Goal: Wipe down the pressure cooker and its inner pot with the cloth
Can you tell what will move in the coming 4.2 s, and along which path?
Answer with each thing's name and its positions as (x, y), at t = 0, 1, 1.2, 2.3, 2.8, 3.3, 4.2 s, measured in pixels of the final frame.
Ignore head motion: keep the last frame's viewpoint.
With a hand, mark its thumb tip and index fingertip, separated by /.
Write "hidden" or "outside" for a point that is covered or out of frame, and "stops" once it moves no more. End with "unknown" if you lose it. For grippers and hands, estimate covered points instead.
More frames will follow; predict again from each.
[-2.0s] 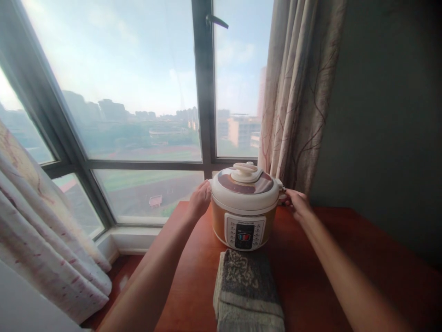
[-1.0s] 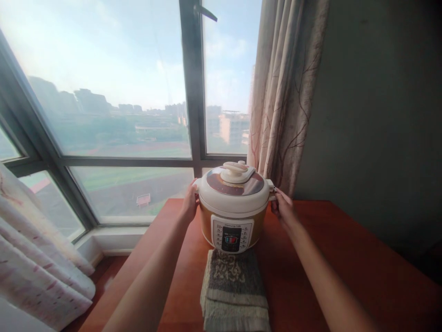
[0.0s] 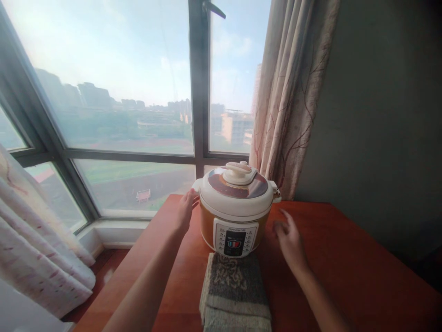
gray patterned cloth: (235, 293) (229, 296) (227, 296) (243, 174) (244, 168) (233, 161) (226, 170)
left hand: (193, 190)/(200, 190) (199, 241)/(203, 239) (209, 249)/(215, 243) (194, 182)/(197, 179) (201, 183)/(204, 179) unknown

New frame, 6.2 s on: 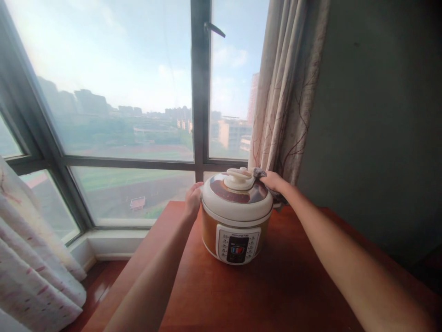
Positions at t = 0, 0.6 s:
right hand: (258, 178)/(257, 179) (255, 190)/(252, 178)

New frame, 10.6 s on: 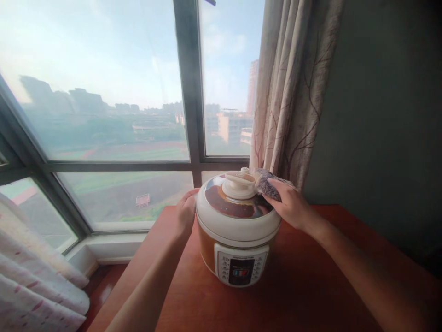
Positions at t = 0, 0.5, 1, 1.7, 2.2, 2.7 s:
gray patterned cloth: (269, 185) (269, 208) (265, 179) (249, 175) (247, 182) (240, 178)
right hand: (265, 194)/(260, 181) (269, 230)/(254, 205) (255, 172)/(254, 174) (232, 162)/(234, 167) (248, 197)/(231, 179) (227, 190)/(220, 183)

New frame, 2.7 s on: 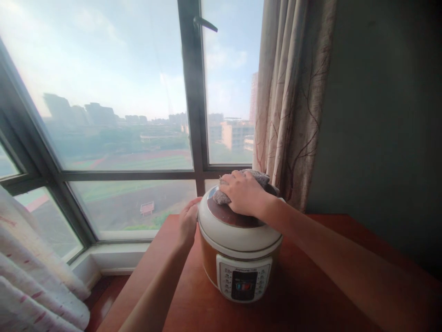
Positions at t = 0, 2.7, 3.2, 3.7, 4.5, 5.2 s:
gray patterned cloth: (242, 186) (250, 179) (263, 186) (268, 228) (188, 259) (168, 206)
right hand: (228, 198)/(222, 191) (241, 173)/(237, 174) (262, 190)/(255, 183) (260, 259)/(246, 225) outside/(151, 249) (250, 191)/(244, 183)

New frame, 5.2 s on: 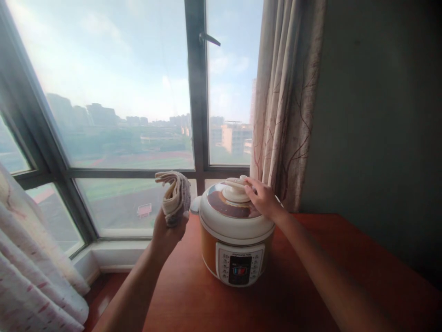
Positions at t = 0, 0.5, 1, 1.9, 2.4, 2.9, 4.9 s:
gray patterned cloth: (175, 196) (208, 195) (211, 195) (208, 189) (213, 185) hidden (228, 173)
left hand: (190, 212)/(183, 194) (216, 207)/(189, 180) (211, 207)/(213, 190) (220, 187)/(222, 188) (219, 185)/(210, 175) unknown

